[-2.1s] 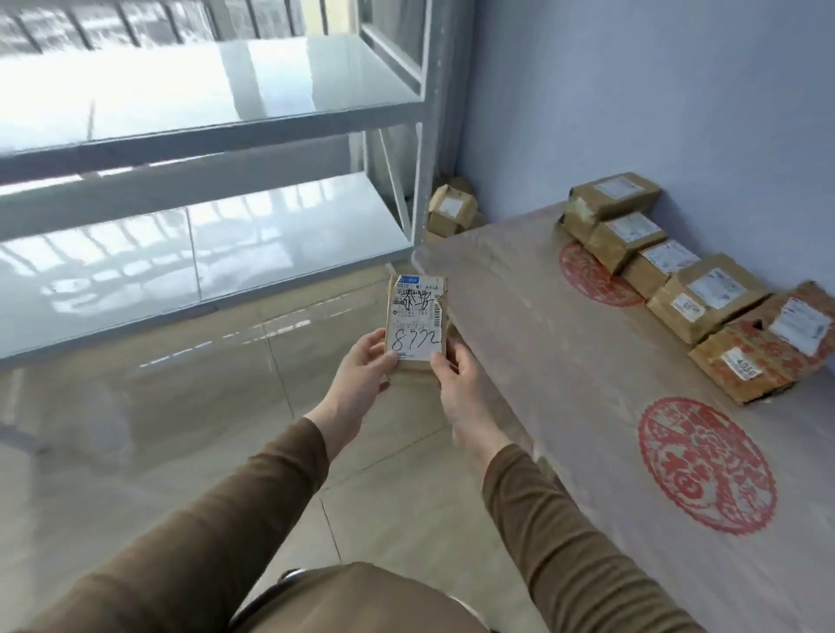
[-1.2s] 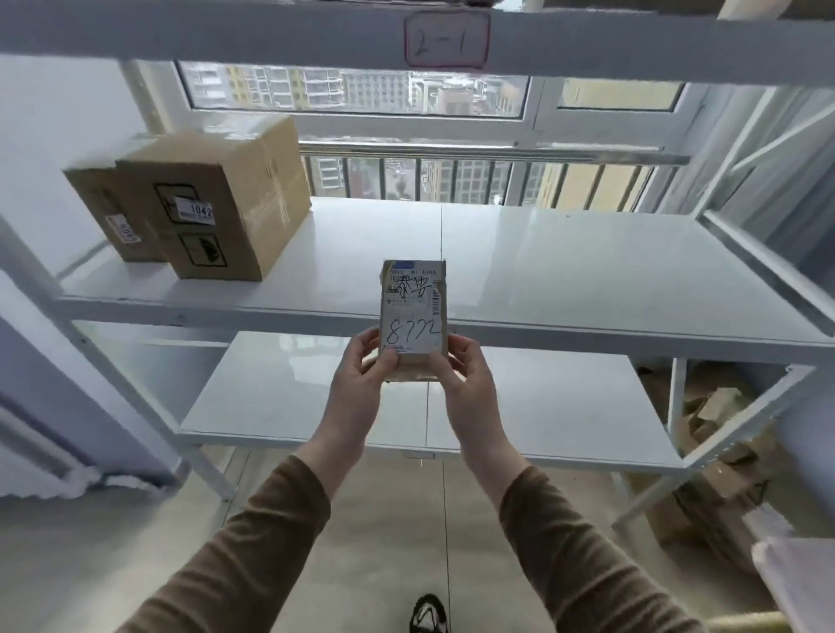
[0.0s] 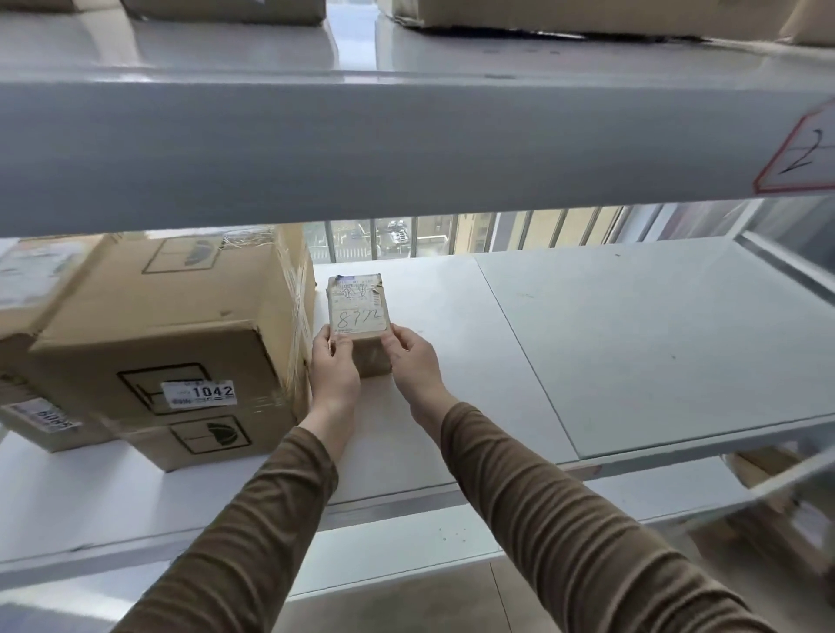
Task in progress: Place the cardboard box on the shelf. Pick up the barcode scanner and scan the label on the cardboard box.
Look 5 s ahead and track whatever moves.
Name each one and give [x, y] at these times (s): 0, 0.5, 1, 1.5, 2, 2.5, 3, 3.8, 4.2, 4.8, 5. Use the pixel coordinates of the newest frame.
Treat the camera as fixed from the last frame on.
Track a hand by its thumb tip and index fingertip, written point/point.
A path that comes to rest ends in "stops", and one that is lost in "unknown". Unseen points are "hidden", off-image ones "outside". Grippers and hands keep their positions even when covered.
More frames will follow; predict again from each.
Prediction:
left hand: [342, 334]/[337, 322] [429, 320]/[408, 286] outside outside outside outside outside unknown
right hand: [385, 335]/[377, 329] [465, 330]/[467, 323] outside outside unknown

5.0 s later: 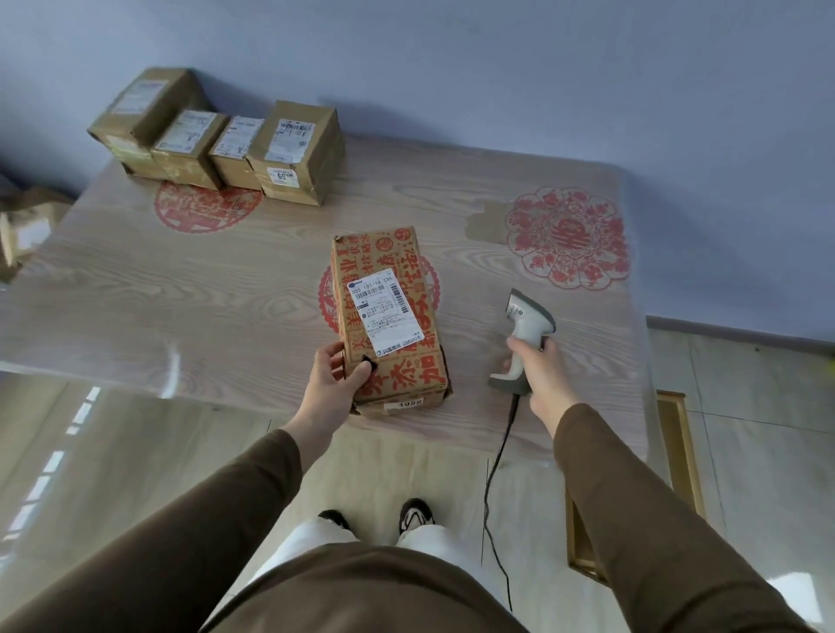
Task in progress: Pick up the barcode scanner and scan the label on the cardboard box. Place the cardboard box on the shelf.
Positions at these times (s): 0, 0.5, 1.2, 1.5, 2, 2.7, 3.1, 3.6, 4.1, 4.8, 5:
cardboard box with red print: [389, 318] [388, 318] [385, 318] [386, 319] [388, 318] [385, 317] [239, 319] outside outside hidden hidden
gray and white barcode scanner: [527, 337] [430, 315] [424, 313] [428, 315] [526, 340] [539, 346] stops
left hand: [365, 359]/[347, 344] [366, 359]/[346, 343] [367, 359]/[345, 343] [366, 359]/[346, 342] [366, 358]/[346, 342] [365, 361]/[349, 343] [223, 374]/[207, 353] outside outside unknown
right hand: [509, 342]/[518, 340] [423, 326]/[438, 314] [417, 324]/[433, 316] [421, 326]/[439, 316] [521, 340]/[522, 344] [424, 334]/[420, 332] [280, 346]/[285, 331] outside outside unknown

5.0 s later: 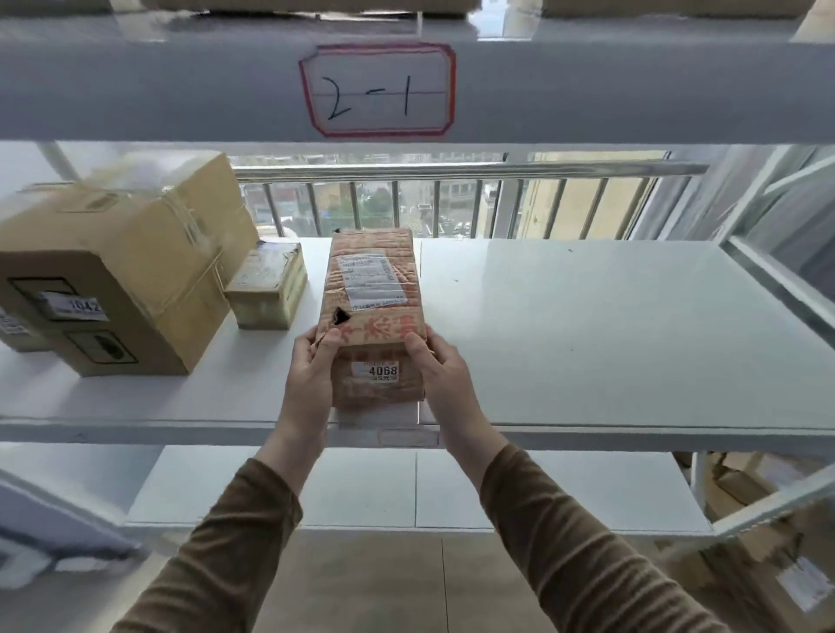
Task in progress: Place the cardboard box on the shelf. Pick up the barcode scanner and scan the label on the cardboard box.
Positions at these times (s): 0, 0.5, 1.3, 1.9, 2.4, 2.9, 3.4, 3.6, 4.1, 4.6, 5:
cardboard box with red print: [373, 313] [332, 274] [343, 302] hidden hidden hidden hidden hidden hidden hidden hidden
left hand: [337, 331]/[337, 327] [312, 291]/[309, 285] [555, 416]/[557, 369] outside unknown
right hand: [407, 332]/[401, 329] [370, 295]/[369, 294] [609, 450]/[628, 447] unknown

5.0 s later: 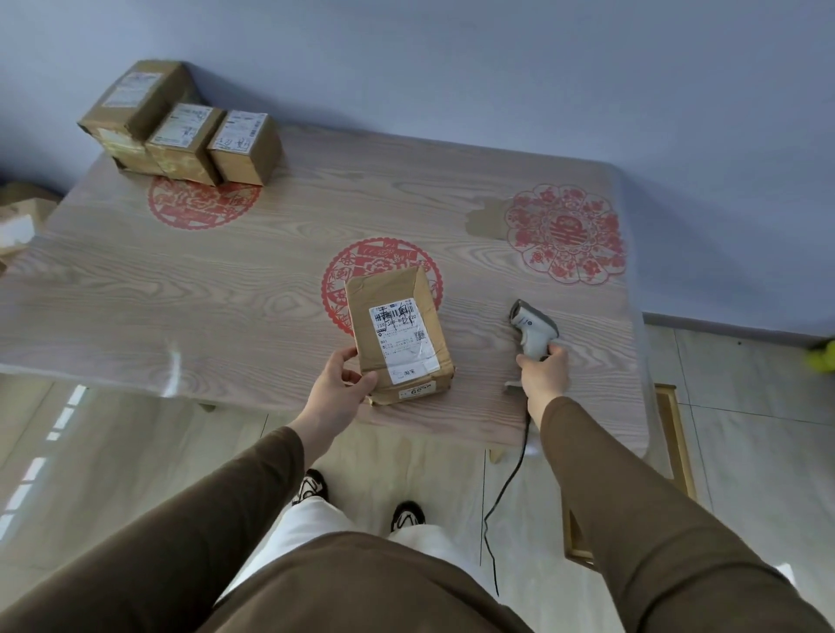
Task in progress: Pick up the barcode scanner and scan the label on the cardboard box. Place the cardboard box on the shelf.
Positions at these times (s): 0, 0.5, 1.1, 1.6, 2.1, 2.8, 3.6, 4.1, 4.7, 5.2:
medium brown cardboard box with white label: [399, 334] [400, 333] [397, 333] [397, 332] [399, 332] [399, 332] [117, 343] outside outside outside
gray and white barcode scanner: [534, 339] [456, 335] [435, 342] [436, 344] [526, 342] [543, 345] stops
left hand: [374, 371]/[360, 349] [375, 371]/[361, 351] [377, 371]/[363, 352] [376, 371]/[362, 354] [375, 372]/[362, 356] [375, 368]/[361, 344] [32, 420]/[3, 394] outside outside unknown
right hand: [518, 355]/[541, 349] [449, 342]/[462, 334] [431, 351]/[446, 343] [432, 351]/[448, 344] [520, 339]/[521, 344] [441, 351]/[442, 345] [98, 379]/[79, 365] outside outside outside

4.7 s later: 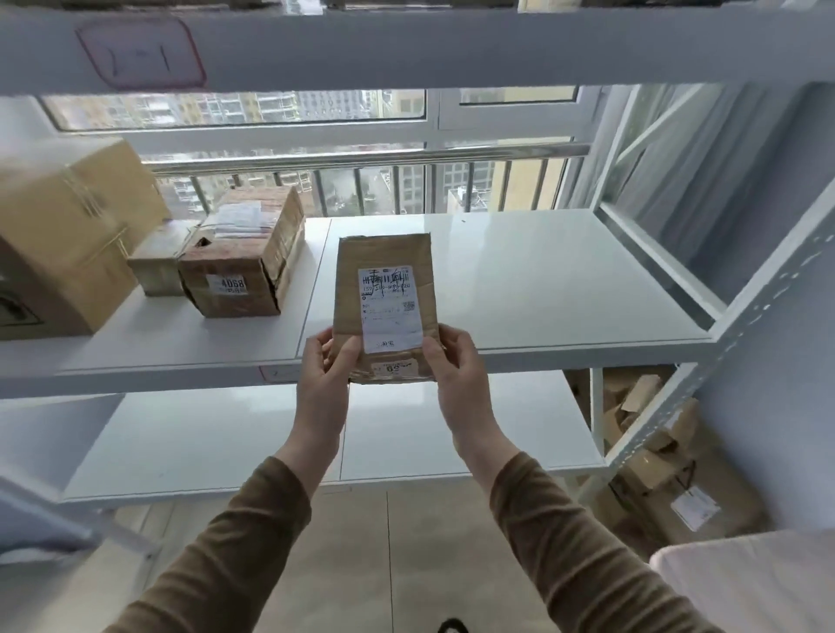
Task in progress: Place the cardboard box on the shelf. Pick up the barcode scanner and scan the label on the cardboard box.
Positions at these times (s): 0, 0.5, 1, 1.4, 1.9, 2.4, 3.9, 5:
medium brown cardboard box with white label: [385, 307] [354, 279] [363, 262] [366, 267] [366, 267] hidden hidden hidden
left hand: [357, 337]/[347, 327] [324, 269]/[324, 269] [325, 245]/[322, 245] [350, 229]/[334, 198] [601, 382]/[602, 350] outside outside unknown
right hand: [426, 339]/[428, 331] [378, 262]/[379, 267] [363, 233]/[367, 246] [397, 248]/[408, 249] [656, 415]/[670, 417] outside outside unknown

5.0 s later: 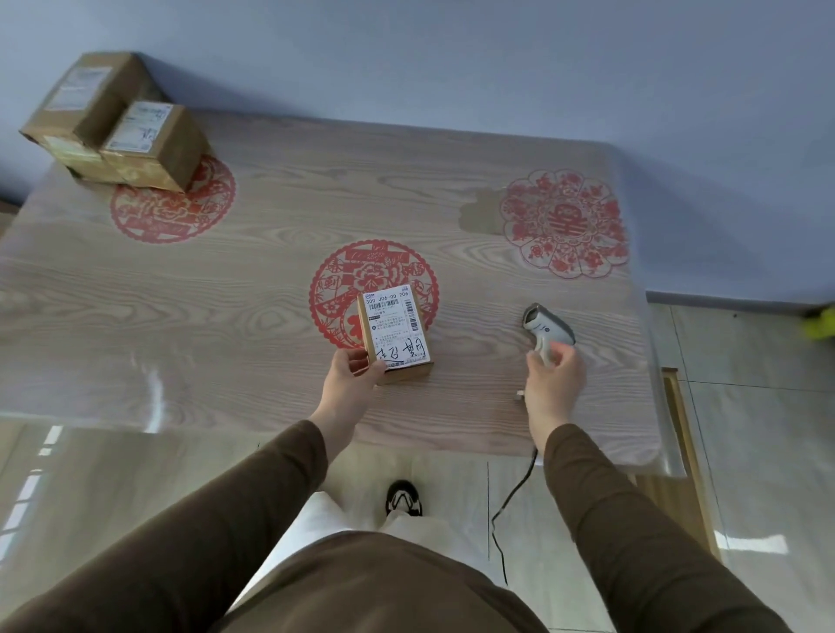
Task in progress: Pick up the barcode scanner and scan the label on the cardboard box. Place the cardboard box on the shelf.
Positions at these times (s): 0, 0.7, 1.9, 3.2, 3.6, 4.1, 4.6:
small cardboard box with handwritten white label: [395, 332] [395, 332] [393, 332] [395, 333] [315, 320] outside outside
gray and white barcode scanner: [548, 341] [467, 344] [433, 334] [521, 337] [521, 337] [521, 337] hidden
left hand: [383, 360]/[370, 353] [379, 362]/[370, 353] [378, 360]/[368, 355] [378, 355]/[364, 332] [299, 356]/[293, 327] outside outside
right hand: [528, 352]/[540, 350] [460, 348]/[473, 341] [425, 347]/[446, 340] [428, 340]/[433, 332] [341, 331]/[340, 318] outside outside

